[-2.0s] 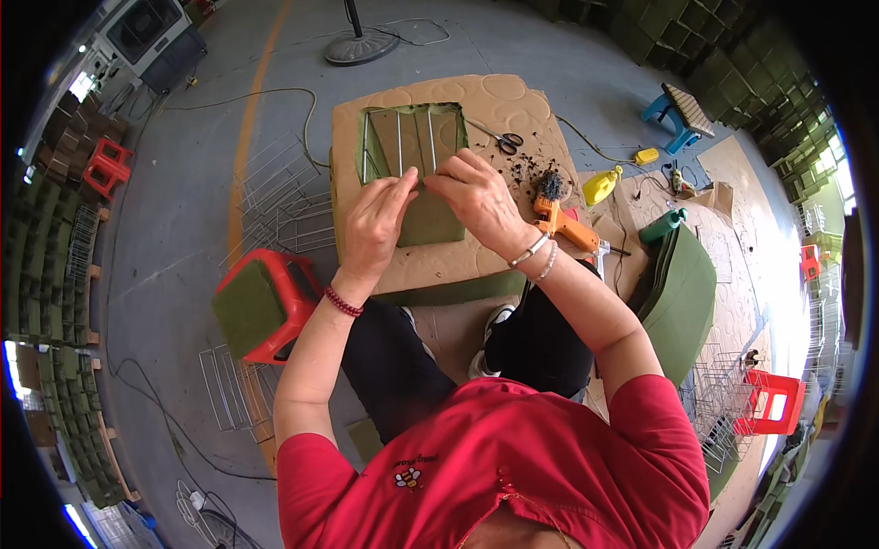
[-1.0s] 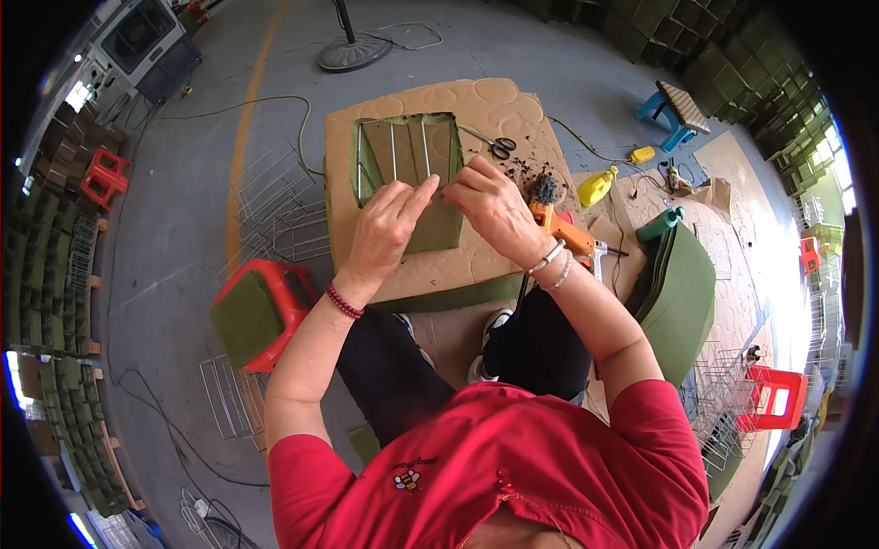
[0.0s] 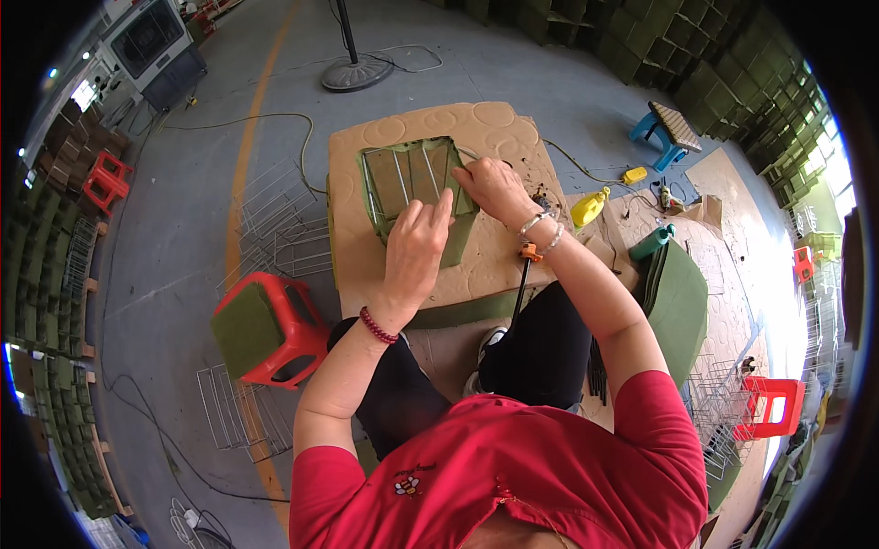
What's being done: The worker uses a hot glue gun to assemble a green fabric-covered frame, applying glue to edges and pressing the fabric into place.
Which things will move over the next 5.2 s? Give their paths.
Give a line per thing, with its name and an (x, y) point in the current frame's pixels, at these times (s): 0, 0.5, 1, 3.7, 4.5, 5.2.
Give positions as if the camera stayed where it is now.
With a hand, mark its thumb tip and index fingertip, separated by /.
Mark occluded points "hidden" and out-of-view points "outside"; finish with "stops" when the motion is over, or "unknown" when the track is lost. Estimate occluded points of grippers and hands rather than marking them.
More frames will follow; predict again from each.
orange hot glue gun: (532, 243) (532, 243) (532, 243) (482, 249) (476, 253) (487, 248)
left hand: (444, 218)/(449, 189) (375, 155)/(348, 130) (408, 182)/(415, 163) (489, 150)/(487, 155) (484, 146)/(477, 152) (481, 147)/(480, 153)
right hand: (450, 172)/(475, 181) (455, 164)/(460, 163) (434, 181)/(420, 165) (557, 284)/(569, 265) stops

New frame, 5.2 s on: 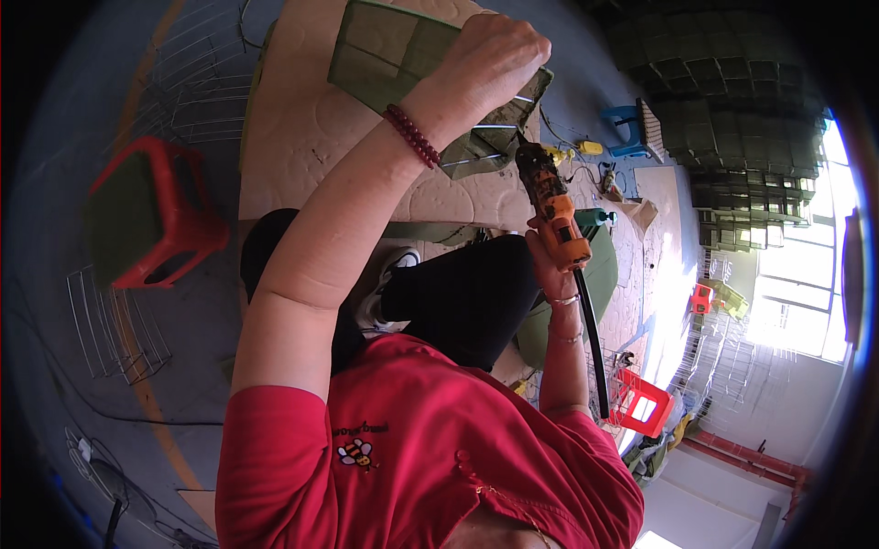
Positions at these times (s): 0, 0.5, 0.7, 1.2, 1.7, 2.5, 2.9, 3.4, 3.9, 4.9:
green fabric-covered wire frame: (430, 80) (429, 79) (428, 78) (429, 78) (430, 79) (431, 82) (433, 91) (435, 94) stops
orange hot glue gun: (554, 207) (555, 207) (555, 213) (555, 208) (549, 215) (544, 221) (534, 230) (520, 232) (512, 235) (498, 242)
left hand: (524, 57)/(517, 63) (529, 41)/(511, 48) (525, 41)/(507, 47) (523, 48)/(505, 49) (522, 49)/(502, 50) (522, 57)/(508, 54) (512, 68)/(513, 55) (499, 66)/(501, 53) stops
right hand: (525, 235)/(540, 219) (524, 236)/(537, 220) (523, 240)/(536, 225) (523, 237)/(537, 223) (520, 247)/(534, 232) (523, 252)/(532, 238) (513, 261)/(525, 244) (504, 262)/(514, 241) (497, 266)/(506, 243) (481, 273)/(487, 252)

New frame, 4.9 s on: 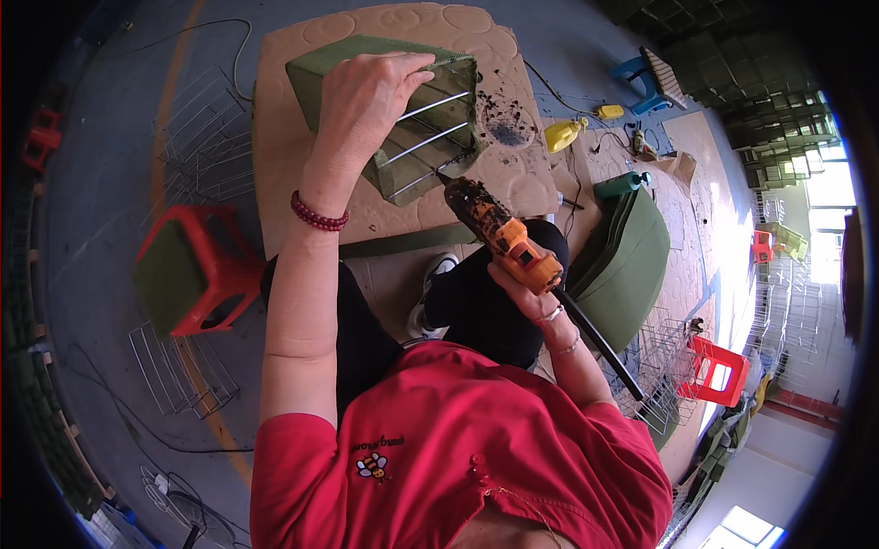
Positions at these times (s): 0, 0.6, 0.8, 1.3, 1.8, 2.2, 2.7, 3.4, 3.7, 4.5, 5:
green fabric-covered wire frame: (389, 114) (388, 113) (386, 115) (388, 123) (388, 127) (389, 125) (388, 124) (385, 124) (381, 128) (371, 134) (369, 134)
orange hot glue gun: (503, 235) (506, 230) (497, 234) (492, 237) (486, 240) (496, 239) (495, 240) (481, 250) (469, 258) (466, 261) (473, 256)
left hand: (429, 73)/(430, 58) (417, 69)/(416, 57) (408, 70)/(407, 56) (403, 94)/(406, 75) (405, 102)/(407, 82) (409, 103)/(414, 82) (407, 99)/(408, 80) (384, 99)/(388, 76) (363, 111)/(366, 85) (341, 129)/(342, 101) (337, 126)/(336, 99)
right hand: (490, 270)/(495, 247) (488, 268)/(493, 248) (483, 269)/(488, 251) (481, 272)/(484, 247) (477, 273)/(481, 248) (482, 272)/(486, 253) (482, 275)/(485, 254) (469, 284)/(471, 259) (463, 289)/(466, 265) (456, 290)/(466, 274) (461, 286)/(467, 262)

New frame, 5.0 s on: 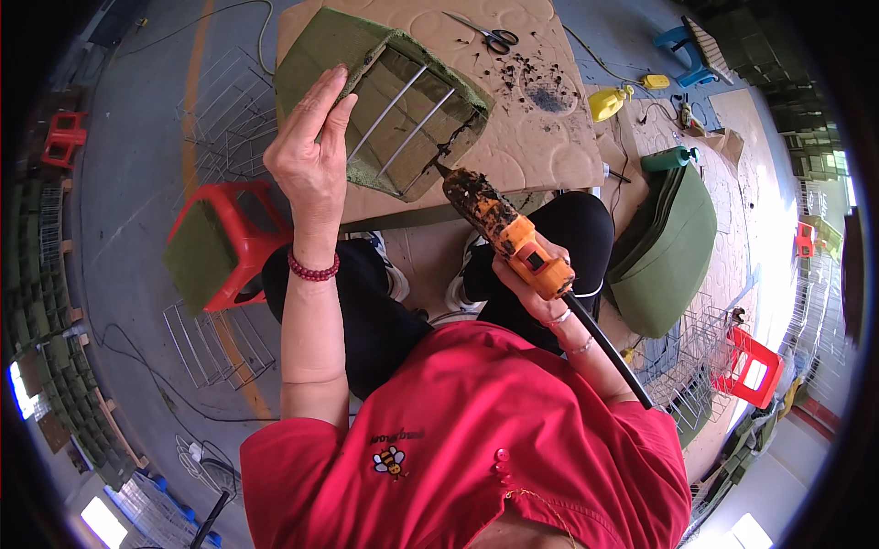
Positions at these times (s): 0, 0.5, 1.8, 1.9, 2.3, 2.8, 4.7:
orange hot glue gun: (508, 233) (485, 251) (472, 256) (467, 256) (456, 260) (448, 261) (445, 263)
left hand: (348, 98)/(342, 70) (343, 97)/(335, 71) (324, 112)/(314, 85) (317, 117)/(307, 89) (315, 120)/(306, 94) (315, 119)/(306, 96) (304, 117)/(290, 98)
right hand: (495, 266)/(502, 239) (478, 282)/(490, 268) (468, 284)/(481, 272) (463, 286)/(480, 275) (459, 292)/(457, 264) (448, 291)/(468, 281) (439, 296)/(457, 285)

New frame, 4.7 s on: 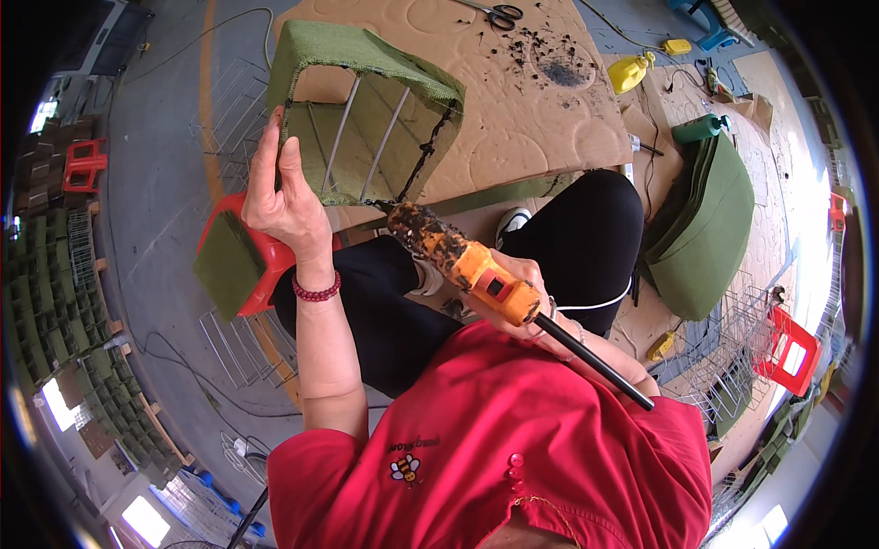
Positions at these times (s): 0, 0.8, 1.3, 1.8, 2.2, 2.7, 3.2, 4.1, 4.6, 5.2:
green fabric-covered wire frame: (365, 114) (363, 113) (355, 118) (347, 113) (333, 126) (309, 94) (358, 107) (343, 104) stops
orange hot glue gun: (464, 262) (481, 258) (481, 260) (500, 251) (584, 139) (518, 74) (529, 88) (544, 102) stops
left hand: (288, 136)/(271, 118) (293, 134)/(277, 113) (299, 133)/(284, 110) (302, 125)/(284, 105) (257, 122)/(241, 108) (272, 47)/(268, 38) (327, 31)/(333, 25) (506, 262)/(515, 245) (478, 231)/(481, 218) (484, 226)/(486, 211)
right hand: (460, 297)/(478, 284) (476, 290)/(492, 279) (478, 293)/(489, 280) (492, 289)/(493, 262) (590, 166)/(596, 143) (553, 92)/(545, 60) (549, 123)/(545, 77) (640, 76)/(633, 82) (638, 61)/(634, 71) (653, 60)/(655, 65)

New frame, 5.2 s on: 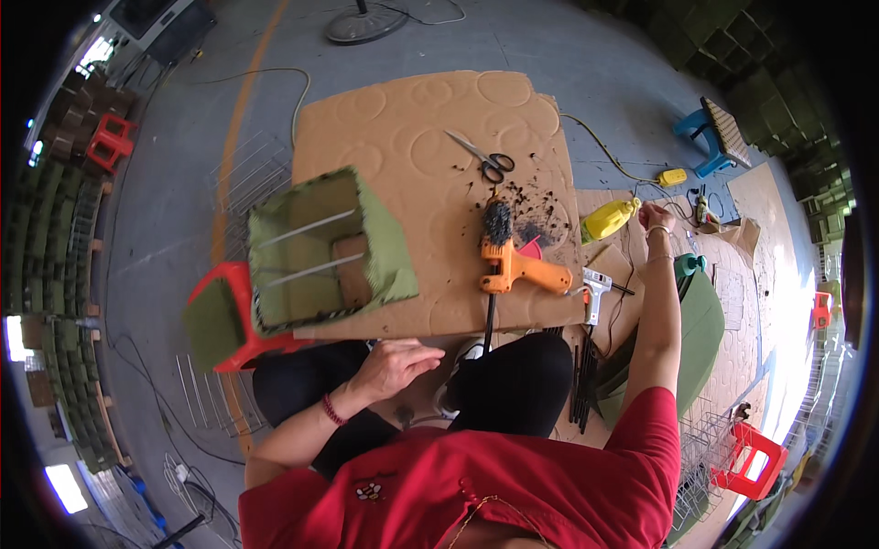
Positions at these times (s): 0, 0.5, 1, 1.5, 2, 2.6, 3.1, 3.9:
left hand: (436, 365)/(440, 353) (493, 440)/(483, 292) (441, 413)/(427, 311) (335, 338)/(333, 326) (327, 318)/(324, 307) (328, 298)/(327, 253) (339, 313)/(327, 294) (296, 337)/(267, 321)
right hand: (642, 200)/(643, 204) (472, 367)/(462, 298) (457, 385)/(430, 316) (377, 348)/(349, 323) (361, 325)/(335, 301) (349, 295)/(349, 290) (405, 328)/(370, 297) (332, 319)/(310, 277)

